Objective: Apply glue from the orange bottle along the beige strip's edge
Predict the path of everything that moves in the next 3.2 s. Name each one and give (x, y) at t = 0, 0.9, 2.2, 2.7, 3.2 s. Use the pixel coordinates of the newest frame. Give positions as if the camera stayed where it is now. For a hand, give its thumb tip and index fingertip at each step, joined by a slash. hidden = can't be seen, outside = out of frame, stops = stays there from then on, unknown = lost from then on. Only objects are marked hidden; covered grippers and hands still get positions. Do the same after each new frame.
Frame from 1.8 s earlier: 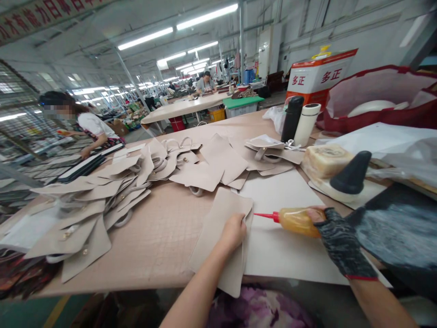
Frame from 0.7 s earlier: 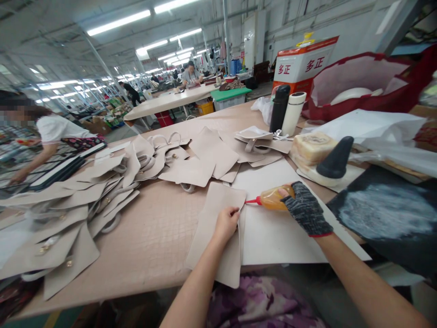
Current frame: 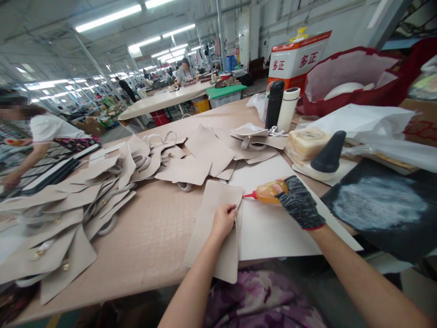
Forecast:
orange glue bottle with red nozzle: (270, 192) (272, 203) (277, 242) (288, 236) hidden
left hand: (235, 211)/(237, 206) (235, 211)/(237, 206) (235, 211)/(237, 206) (236, 212)/(237, 207) (232, 231)/(240, 224)
right hand: (276, 185)/(278, 182) (277, 191)/(280, 192) (282, 226)/(283, 226) (291, 221)/(291, 227) unknown

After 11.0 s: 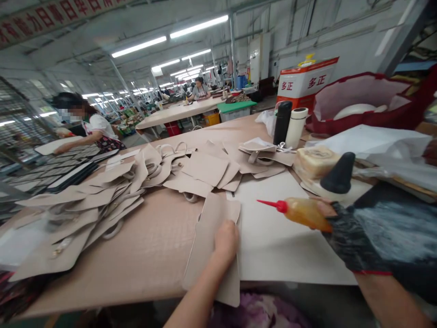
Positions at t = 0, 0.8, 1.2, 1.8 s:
orange glue bottle with red nozzle: (305, 213) (267, 208) (267, 207) (272, 224)
right hand: (312, 204)/(307, 200) (271, 200)/(274, 196) (271, 199)/(273, 196) (275, 214)/(277, 211)

